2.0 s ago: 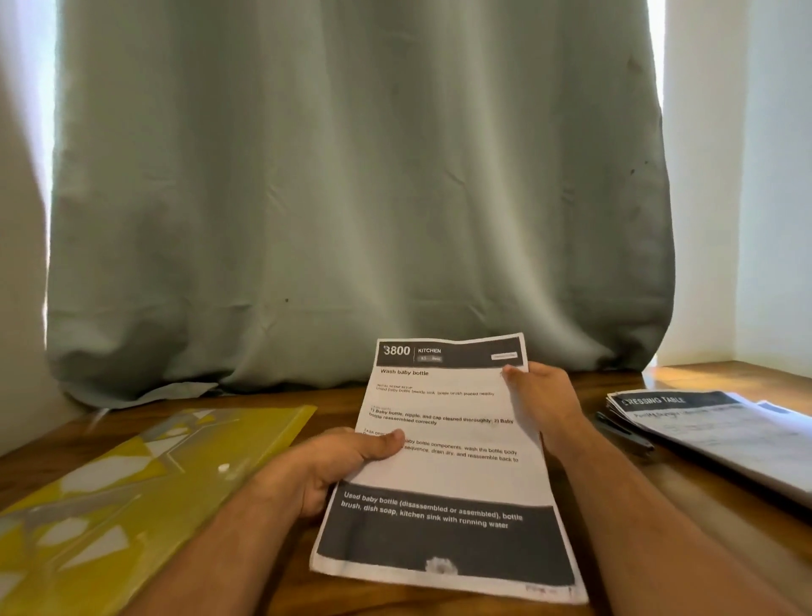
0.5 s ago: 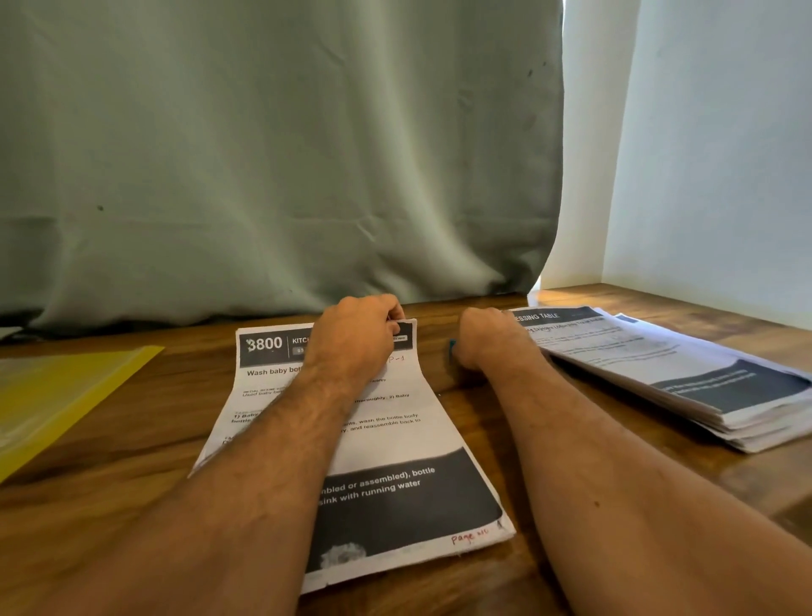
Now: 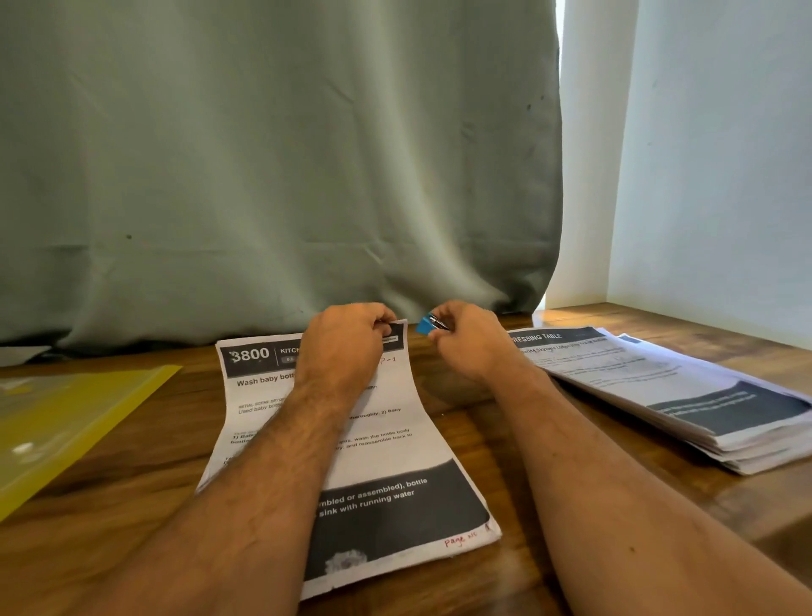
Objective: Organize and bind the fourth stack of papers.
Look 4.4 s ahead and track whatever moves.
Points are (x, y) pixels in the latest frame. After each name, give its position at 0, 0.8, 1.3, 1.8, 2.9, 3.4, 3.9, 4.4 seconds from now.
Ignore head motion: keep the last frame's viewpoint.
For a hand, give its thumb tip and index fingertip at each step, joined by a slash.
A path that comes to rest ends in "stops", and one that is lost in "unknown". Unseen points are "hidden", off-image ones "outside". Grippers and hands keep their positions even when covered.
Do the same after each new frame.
paper packet headed 3800 Kitchen: (362, 438) (354, 443) (354, 442) (354, 440) (366, 413) (402, 389) (584, 334) (638, 371)
small metal stapler with blue tip: (434, 325) (408, 342) (409, 337) (421, 327) hidden hidden hidden (465, 374)
left hand: (382, 317)/(392, 318) (387, 329)/(401, 323) (388, 329)/(397, 328) (393, 321)/(399, 314) (365, 294)/(343, 260) (352, 369)/(351, 369) (523, 332)/(523, 327) (570, 357)/(555, 348)
right hand: (430, 331)/(431, 316) (389, 356)/(402, 332) (399, 348)/(403, 332) (402, 336)/(411, 322) (406, 357)/(399, 358) (452, 328)/(457, 346) (643, 321)/(637, 304) (683, 369)/(679, 349)

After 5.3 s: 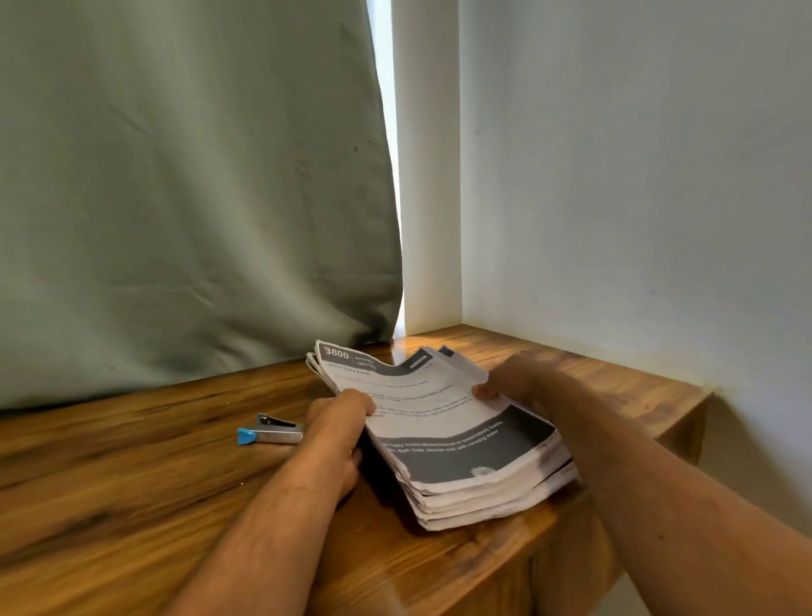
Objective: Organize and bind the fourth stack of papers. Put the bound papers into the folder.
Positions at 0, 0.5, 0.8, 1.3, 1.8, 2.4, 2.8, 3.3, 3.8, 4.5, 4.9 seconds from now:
paper packet headed 3800 Kitchen: (429, 409) (130, 419) (23, 502) (46, 511) (69, 501) outside stops
paper packet headed Dressing Table: (476, 498) (154, 545) outside outside outside outside stops
left hand: (367, 407)/(364, 394) (64, 433)/(82, 415) outside outside outside outside outside outside outside outside outside
right hand: (470, 390)/(492, 381) (259, 384)/(277, 390) (184, 446)/(209, 444) (195, 446)/(220, 424) (206, 446)/(231, 412) (41, 416)/(36, 410) outside outside outside outside outside

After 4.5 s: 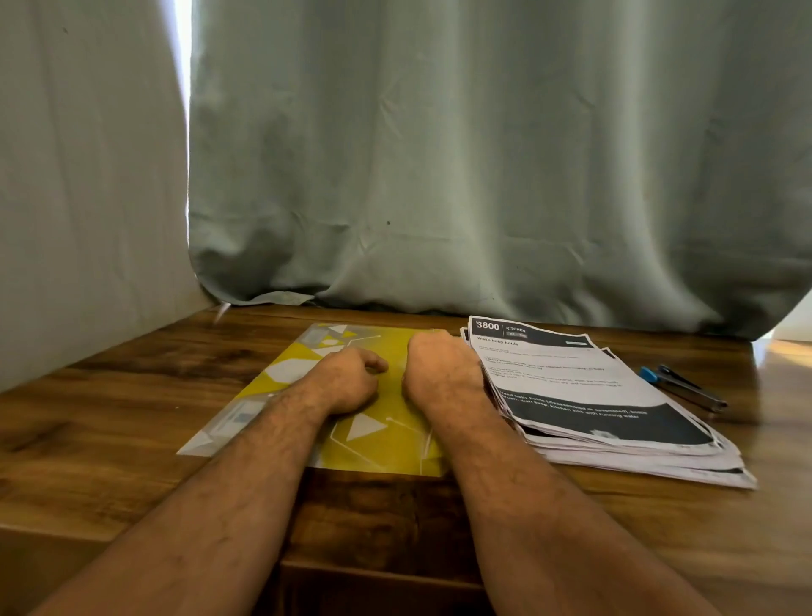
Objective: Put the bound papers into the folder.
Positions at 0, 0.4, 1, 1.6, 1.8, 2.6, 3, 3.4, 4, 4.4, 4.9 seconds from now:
paper packet headed 3800 Kitchen: (565, 381) (565, 381) (565, 381) (565, 381) (565, 381) (565, 381) (562, 389) (562, 390) (562, 387) (578, 355) (528, 326)
yellow plastic snap folder: (336, 400) (341, 395) (337, 399) (337, 399) (322, 397) (427, 371) stops
left hand: (368, 381)/(385, 367) (408, 365)/(378, 371) (396, 375)/(380, 356) (388, 379)/(379, 354) (369, 393)/(428, 366) (448, 299)/(467, 305) (456, 316)/(469, 331) (471, 321)/(463, 330) (492, 321)/(489, 323) (471, 289)/(473, 290) (398, 277)/(414, 294)
right hand: (422, 356)/(420, 346) (417, 350)/(437, 335) (415, 365)/(428, 350) (449, 328)/(459, 331) (451, 309)/(456, 309) (537, 358)/(527, 365) (523, 354)/(517, 358) (523, 358)/(515, 362) (526, 360)/(520, 364) (587, 314)/(605, 277) (547, 328)/(542, 326)

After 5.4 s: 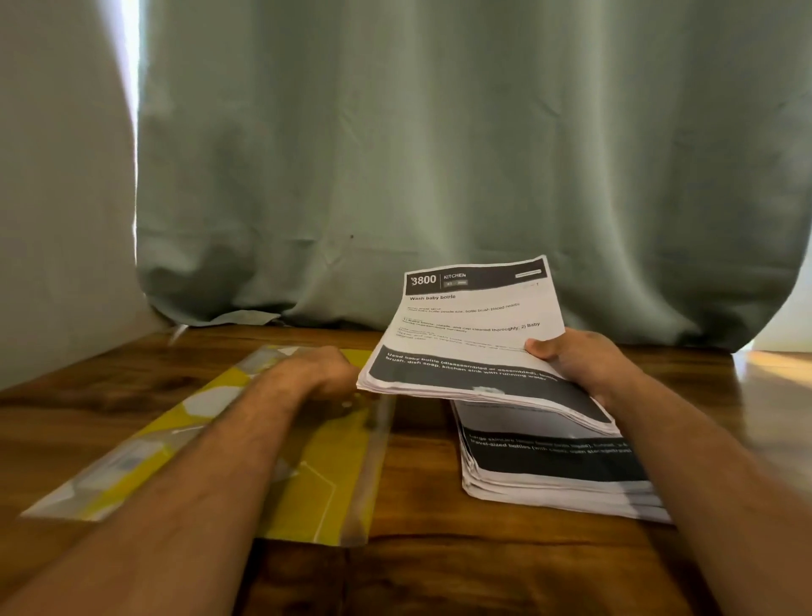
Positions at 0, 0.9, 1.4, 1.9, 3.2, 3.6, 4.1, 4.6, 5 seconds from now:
paper packet headed 3800 Kitchen: (480, 340) (476, 385) (474, 388) (448, 416) (361, 424) (256, 418) (281, 406) stops
paper packet headed Dressing Table: (546, 434) (546, 434) (546, 434) (546, 434) (546, 434) (546, 434) (546, 434) (546, 434) (588, 408)
yellow plastic snap folder: (235, 432) (241, 423) (237, 413) (207, 423) (253, 425) (274, 423) (283, 423) stops
left hand: (355, 400)/(349, 396) (384, 399)/(361, 386) (338, 349)/(362, 337) (354, 347)/(355, 350) (380, 331)/(374, 328) (385, 343)/(387, 329) (451, 373)/(466, 365) (473, 398)/(479, 377) (470, 400)/(478, 388)
right hand: (527, 341)/(529, 342) (520, 384)/(523, 382) (520, 389)/(522, 385) (493, 399)/(491, 391) (415, 387)/(402, 366) (396, 395)/(381, 377) (566, 361)/(561, 364) (621, 385)/(632, 380) (626, 390)/(646, 394)

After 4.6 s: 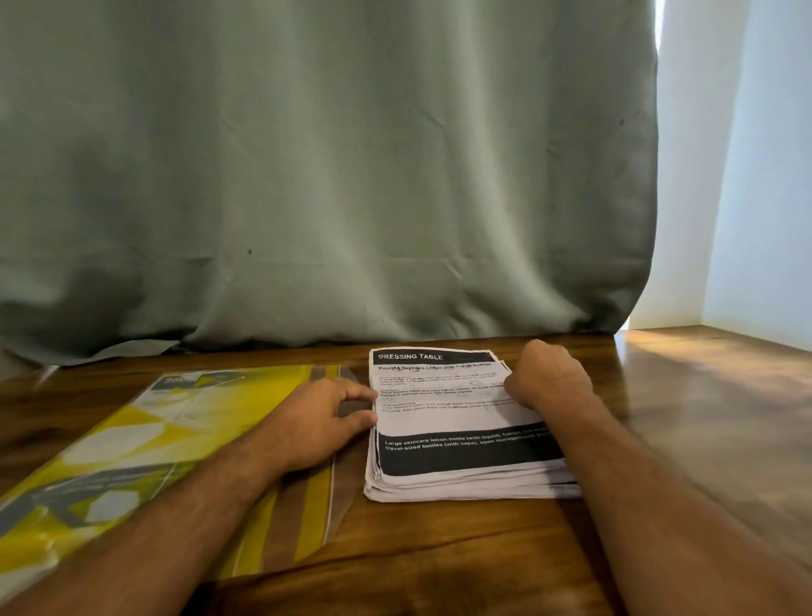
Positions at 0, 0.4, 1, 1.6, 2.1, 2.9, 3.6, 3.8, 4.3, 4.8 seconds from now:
paper packet headed Dressing Table: (457, 409) (457, 408) (457, 407) (468, 314) (418, 395) (366, 395) (293, 437) (302, 436) (299, 439) (192, 444)
yellow plastic snap folder: (178, 464) (178, 464) (178, 464) (176, 460) (133, 468) (127, 476) (172, 452) (170, 454) (171, 461) (206, 473)
left hand: (377, 408)/(384, 386) (374, 410)/(384, 396) (374, 408)/(383, 395) (339, 428)/(307, 383) (293, 394)/(268, 384) (264, 332)/(279, 329) (265, 323)/(275, 310) (267, 325)/(278, 310) (278, 334)/(288, 318) (340, 424)/(330, 400)
right hand: (514, 376)/(524, 370) (520, 380)/(535, 381) (501, 378)/(498, 369) (518, 349)/(507, 340) (487, 386)/(463, 373) (424, 386)/(404, 370) (301, 406)/(287, 409) (332, 409)/(307, 398) (318, 422)/(293, 425) (436, 362)/(425, 356)

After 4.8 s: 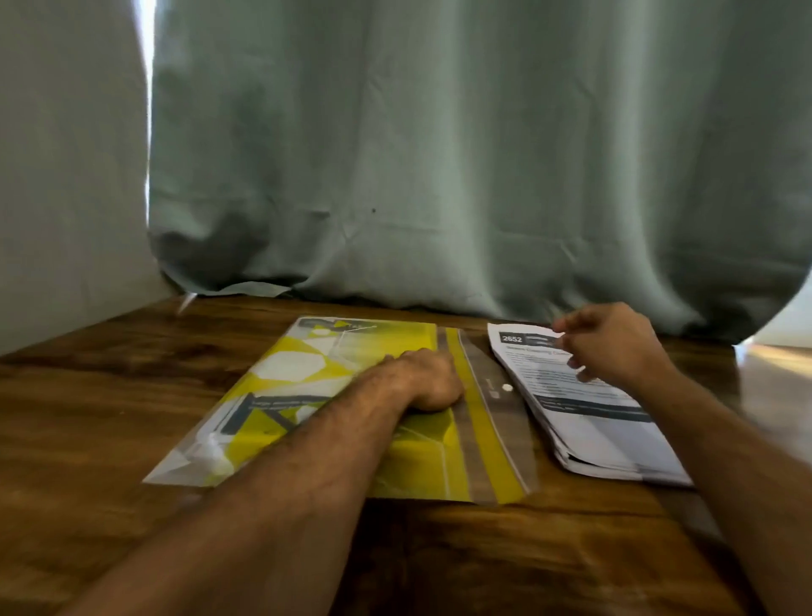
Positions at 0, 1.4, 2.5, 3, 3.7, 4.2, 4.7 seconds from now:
paper packet headed 2652 Screen Cleaning Check: (584, 400) (631, 402) (649, 368) (648, 359) (620, 336) (582, 399) (583, 401)
yellow plastic snap folder: (343, 406) (338, 388) (338, 388) (338, 388) (338, 388) (313, 394) (312, 382)
left hand: (460, 386)/(445, 362) (499, 327)/(491, 330) (497, 288)/(502, 287) (542, 315)/(537, 321) (486, 278)/(448, 314) (466, 372)/(410, 362) (421, 289)/(412, 301)
right hand: (566, 342)/(554, 334) (651, 358)/(630, 331) (663, 312)/(653, 332) (655, 321)/(646, 330) (615, 338)/(608, 325) (599, 377)/(585, 372) (599, 387)/(580, 383)

